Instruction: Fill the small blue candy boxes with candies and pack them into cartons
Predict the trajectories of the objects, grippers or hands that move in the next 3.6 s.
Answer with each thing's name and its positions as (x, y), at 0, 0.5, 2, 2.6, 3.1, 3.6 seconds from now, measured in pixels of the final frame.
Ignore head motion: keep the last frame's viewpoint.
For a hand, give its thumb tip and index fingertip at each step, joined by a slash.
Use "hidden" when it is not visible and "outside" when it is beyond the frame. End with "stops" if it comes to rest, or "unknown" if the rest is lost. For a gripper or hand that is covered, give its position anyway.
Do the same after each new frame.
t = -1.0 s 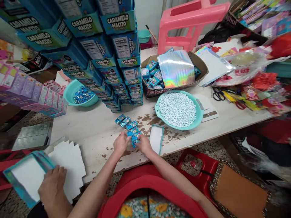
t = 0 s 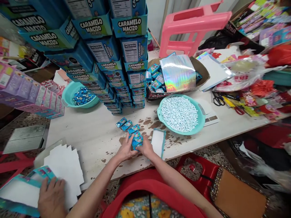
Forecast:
small blue candy box: (136, 145) (136, 148) (159, 140) stops
small blue candy box: (138, 139) (137, 140) (159, 134) stops
small blue candy box: (136, 134) (136, 135) (158, 128) stops
three small blue candy boxes: (127, 125) (127, 125) (127, 125) (132, 125) (136, 139) (139, 137)
shallow blue carton tray: (158, 143) (158, 143) (161, 148) stops
left hand: (137, 151)/(133, 134) (136, 150)/(134, 135) (153, 135)/(146, 119) (135, 131)/(133, 119) (138, 148)/(137, 132) (138, 146)/(140, 131)
right hand: (137, 148)/(141, 136) (135, 141)/(139, 134) (170, 151)/(169, 147) (147, 149)/(145, 145) (142, 135)/(141, 129) (145, 146)/(146, 137)

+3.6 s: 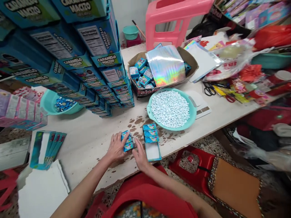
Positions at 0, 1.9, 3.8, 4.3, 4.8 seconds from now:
small blue candy box: (151, 139) (140, 136) hidden hidden (139, 136)
small blue candy box: (151, 133) (139, 130) stops
small blue candy box: (150, 127) (138, 124) stops
three small blue candy boxes: (127, 140) (145, 150) hidden hidden hidden
shallow blue carton tray: (152, 147) (147, 143) (202, 97) stops
holographic sticker sheet: (165, 65) (165, 65) (153, 67) (152, 70) (150, 73)
left hand: (129, 149)/(129, 134) (138, 134)/(133, 132) (145, 58)/(143, 61) unknown
right hand: (134, 150)/(135, 139) (150, 140)/(148, 132) unknown

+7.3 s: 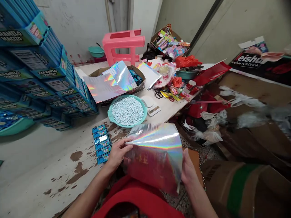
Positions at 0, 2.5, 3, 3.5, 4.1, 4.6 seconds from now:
holographic sticker sheet: (155, 154) hidden hidden outside (78, 196) (80, 193)
left hand: (132, 146)/(132, 139) outside outside outside (35, 195)/(44, 191) (47, 192)/(50, 196)

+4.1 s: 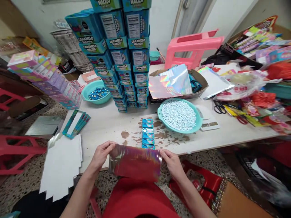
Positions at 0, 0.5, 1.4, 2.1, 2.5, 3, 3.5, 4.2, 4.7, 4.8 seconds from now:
three small blue candy boxes: (148, 142) (148, 142) (147, 138) (145, 137) stops
holographic sticker sheet: (135, 163) (130, 162) (131, 148) (130, 153) (131, 150) (127, 151) (129, 152) (129, 149) stops
left hand: (115, 144)/(117, 146) (113, 147)/(112, 151) (144, 126)/(146, 130) unknown
right hand: (160, 151)/(155, 150) (149, 157)/(148, 160) (154, 137)/(149, 140) (147, 155)/(147, 154) (143, 150)/(142, 149) (141, 151)/(140, 143) (140, 153)/(138, 154) (147, 139)/(146, 140) (145, 141)/(145, 142) (146, 141)/(146, 143)

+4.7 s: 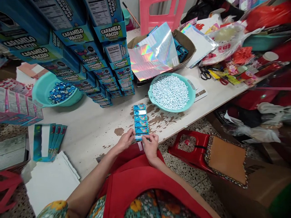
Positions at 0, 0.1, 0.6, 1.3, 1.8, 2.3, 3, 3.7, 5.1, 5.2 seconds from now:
left hand: (134, 136)/(135, 136) (134, 136)/(135, 135) (133, 142)/(136, 141) (132, 144)/(131, 148) (131, 142)/(132, 144) (137, 133)/(139, 132) (135, 129)/(136, 126) (131, 139)/(133, 138) (134, 123)/(135, 122) (134, 122)/(135, 121)
right hand: (144, 136)/(144, 137) (145, 135)/(145, 137) (148, 133)/(149, 133) (138, 149)/(134, 142) (139, 151)/(138, 153) (143, 132)/(143, 131) (144, 128)/(145, 129) (148, 128)/(148, 126) (141, 123)/(141, 124) (142, 122)/(141, 123)

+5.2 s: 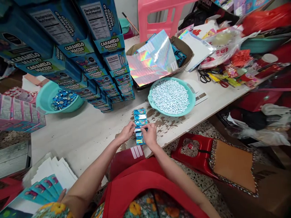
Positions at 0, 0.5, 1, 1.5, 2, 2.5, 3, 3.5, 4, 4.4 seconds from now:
holographic sticker sheet: (126, 159) (126, 159) (126, 159) (123, 164) (123, 164) (126, 158) (126, 158) (126, 158) (120, 164) (119, 164)
left hand: (135, 128)/(136, 127) (134, 127)/(135, 123) (133, 140)/(134, 137) (125, 150)/(122, 155) (125, 148)/(124, 152) (134, 128)/(135, 128) (134, 122)/(133, 118) (128, 143)/(128, 141) (122, 149)/(120, 154) (121, 146)/(121, 149)
right hand: (142, 128)/(142, 129) (144, 126)/(146, 124) (148, 125)/(149, 122) (130, 153)/(124, 148) (130, 155)/(130, 158) (141, 127)/(141, 127) (143, 120)/(145, 119) (143, 124)/(142, 121) (128, 155)/(123, 153) (127, 156)/(128, 158)

